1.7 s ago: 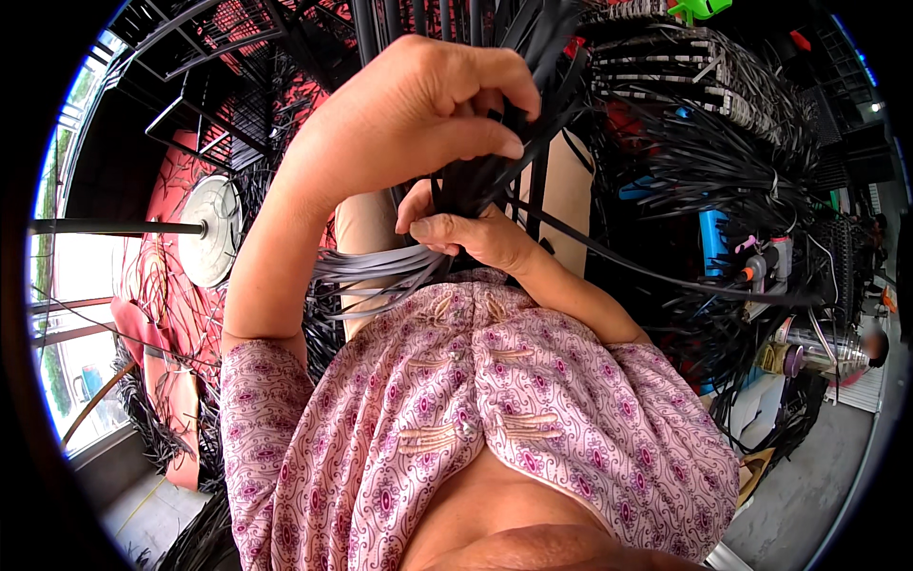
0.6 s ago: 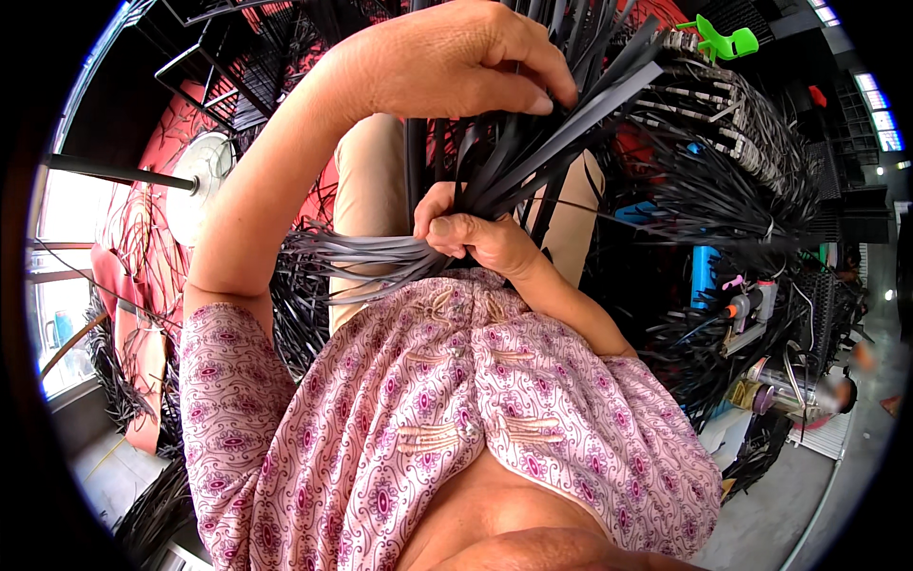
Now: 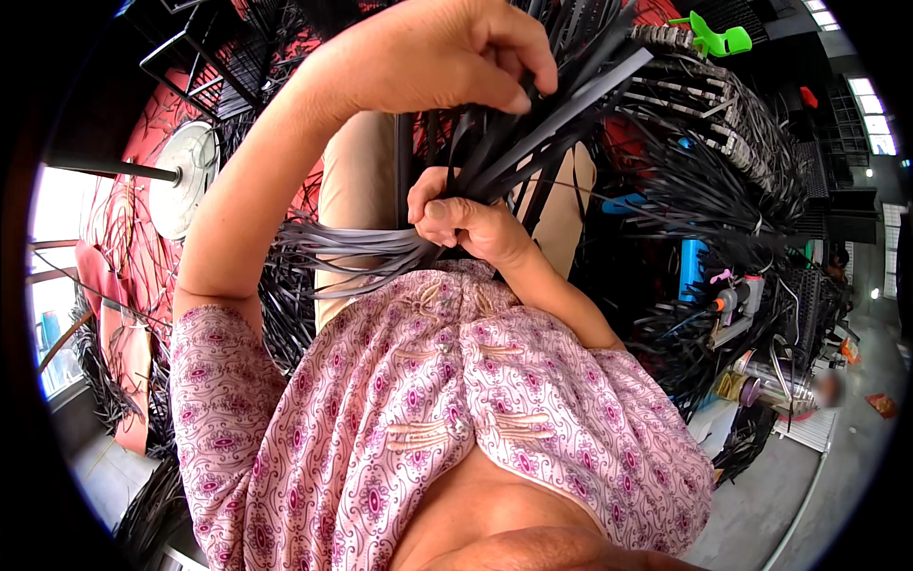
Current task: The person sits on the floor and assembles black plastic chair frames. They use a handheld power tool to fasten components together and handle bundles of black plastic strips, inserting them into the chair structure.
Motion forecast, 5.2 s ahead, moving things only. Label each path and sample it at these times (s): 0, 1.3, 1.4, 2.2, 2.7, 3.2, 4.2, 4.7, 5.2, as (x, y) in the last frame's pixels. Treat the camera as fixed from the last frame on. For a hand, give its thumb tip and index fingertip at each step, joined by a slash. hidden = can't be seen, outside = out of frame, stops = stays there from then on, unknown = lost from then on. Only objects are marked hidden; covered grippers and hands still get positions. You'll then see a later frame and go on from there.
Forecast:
bundle of black plastic strips: (478, 178) (380, 131) (365, 130) (332, 154) (334, 168) (361, 174) (367, 167) (367, 169) (367, 177)
left hand: (526, 103)/(546, 89) (413, 104)/(421, 108) (400, 100)/(415, 109) (340, 110)/(385, 112) (329, 119)/(390, 133) (367, 128)/(422, 173) (361, 121)/(412, 183) (364, 124)/(417, 187) (367, 137)/(423, 196)
right hand: (431, 208)/(417, 218) (369, 222)/(379, 195) (387, 206)/(397, 171) (711, 106)/(698, 66) (498, 136)/(459, 140) (404, 99)/(403, 90) (406, 115)/(404, 92) (395, 125)/(399, 98) (393, 141)/(401, 105)

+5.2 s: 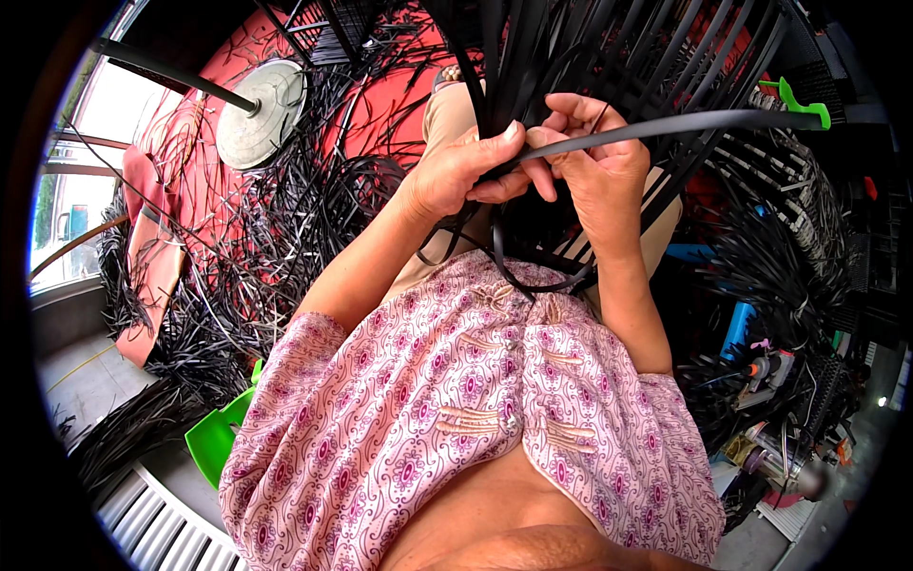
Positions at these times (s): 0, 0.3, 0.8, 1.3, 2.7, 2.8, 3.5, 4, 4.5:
bundle of black plastic strips: (499, 160) (501, 162) (509, 160) (532, 144) (525, 149) (520, 158) (531, 152) (472, 167) (484, 192)
left hand: (515, 122)/(546, 194) (514, 121)/(549, 197) (512, 126)/(540, 198) (528, 130)/(539, 186) (536, 135)/(538, 192) (539, 137)/(538, 194) (540, 129)/(554, 177) (452, 81)/(485, 97) (453, 91)/(473, 110)
right hand: (537, 133)/(549, 101) (535, 139)/(548, 117) (559, 136)/(557, 131) (652, 73)/(638, 77) (603, 91)/(581, 90) (601, 91)/(581, 102) (575, 96)/(549, 106) (584, 103)/(552, 124) (548, 122)/(530, 148)

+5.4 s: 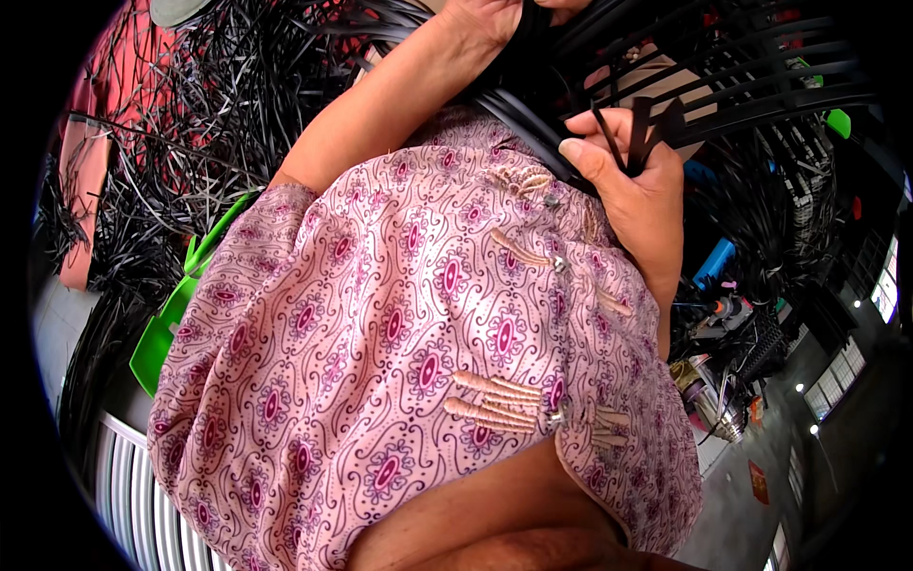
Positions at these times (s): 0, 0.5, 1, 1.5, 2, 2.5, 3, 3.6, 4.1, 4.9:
bundle of black plastic strips: (521, 86) (524, 97) (509, 91) (486, 80) (497, 101) (518, 118) (531, 103) (526, 110) (523, 121) (518, 82)
left hand: outside outside outside (575, 9)/(556, 11) (482, 143)/(492, 104) (500, 140)/(495, 123) (499, 110)/(486, 113) (500, 79)/(501, 98) (508, 96)/(503, 108) (520, 74)/(513, 89)
right hand: (573, 144)/(580, 131) (529, 154)/(559, 110) (517, 147)/(546, 135) (543, 143)/(562, 140) (569, 141)/(558, 117) (588, 98)/(569, 101) (708, 79)/(659, 75) (742, 189)/(677, 187) (722, 183)/(660, 186) (607, 80)/(583, 79)

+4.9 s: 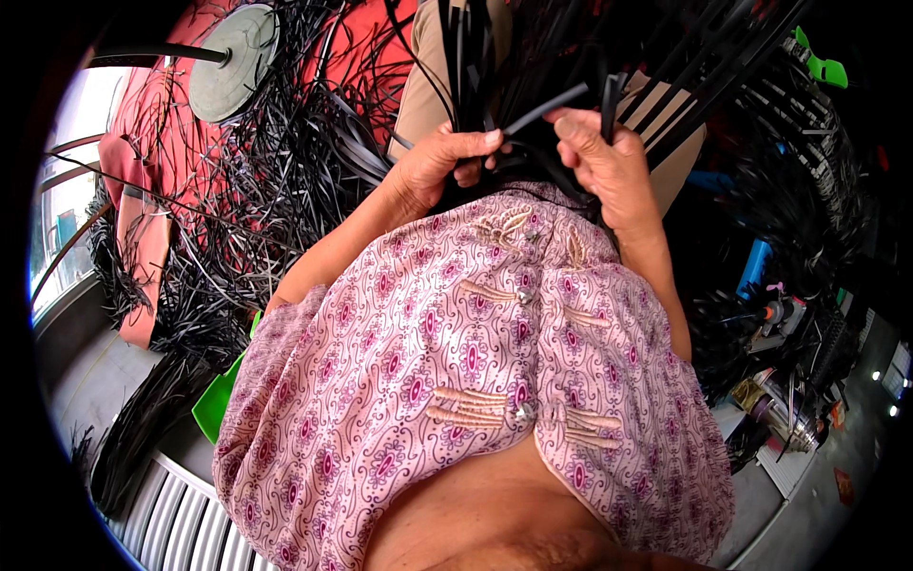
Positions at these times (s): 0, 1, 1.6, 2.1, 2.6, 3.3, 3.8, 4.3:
bundle of black plastic strips: (499, 143) (533, 139) (561, 145) (565, 144) (575, 119) (514, 93) (522, 55) (598, 56)
left hand: (500, 136)/(502, 149) (539, 127)/(530, 146) (557, 144)/(543, 165) (562, 151)/(550, 166) (556, 118)/(542, 138) unknown
right hand: (562, 118)/(550, 124) (567, 99)/(560, 112) (563, 100)/(576, 101) (574, 95)/(580, 92) (616, 93)/(601, 87) (778, 84)/(739, 76) (836, 80)/(808, 63) unknown

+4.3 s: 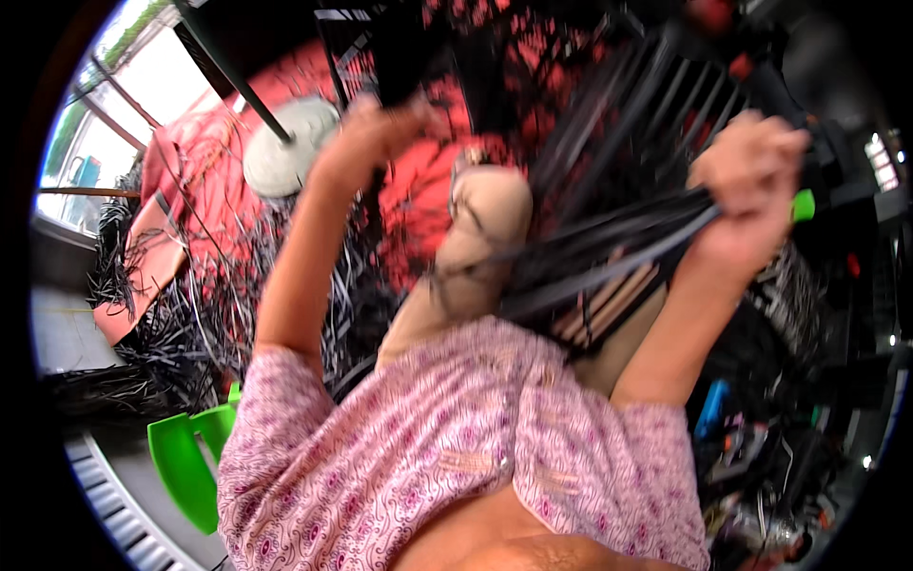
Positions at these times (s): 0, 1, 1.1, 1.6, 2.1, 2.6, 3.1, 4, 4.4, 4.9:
bundle of black plastic strips: (585, 250) (504, 185) (505, 191) (499, 202) (471, 209) (471, 197) (474, 209) (456, 197) (452, 241) (472, 241)
left hand: (420, 105)/(430, 132) (484, 156)/(511, 205) (485, 156)/(510, 205) (503, 192)/(509, 219) (452, 210)/(452, 235) (443, 204)/(448, 237) (471, 229)/(464, 257) (426, 172)/(459, 190) (416, 160)/(440, 192) (479, 206)/(472, 249)
right hand: (793, 135)/(760, 165) (612, 114)/(579, 132) (617, 113)/(586, 132) (590, 91)/(590, 102) (557, 78)/(541, 91) (598, 85)/(563, 92) (560, 82)/(555, 69) (611, 115)/(575, 113) (622, 119)/(599, 136) (480, 149)/(492, 137)

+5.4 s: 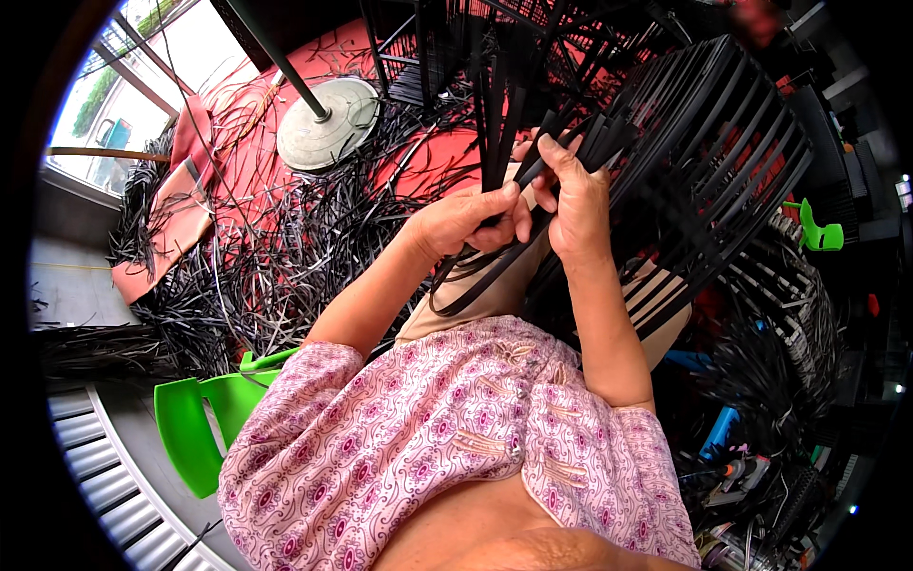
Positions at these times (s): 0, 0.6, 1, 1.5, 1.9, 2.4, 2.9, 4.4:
bundle of black plastic strips: (511, 207) (514, 208) (524, 191) (536, 186) (533, 187) (540, 196) (534, 207) (490, 179)
left hand: (509, 182)/(520, 238) (527, 196)/(526, 249) (518, 166)/(535, 202) (525, 164)/(534, 200) (526, 179)/(533, 214) (497, 145)/(514, 166) (512, 185)/(511, 179) (663, 161)/(628, 126)
right hand: (547, 137)/(538, 134) (519, 145)/(524, 143) (552, 135)/(554, 144) (564, 128)/(566, 151) (554, 126)/(561, 127) (613, 127)/(589, 128) (584, 135)/(579, 112) (445, 184)/(451, 187)

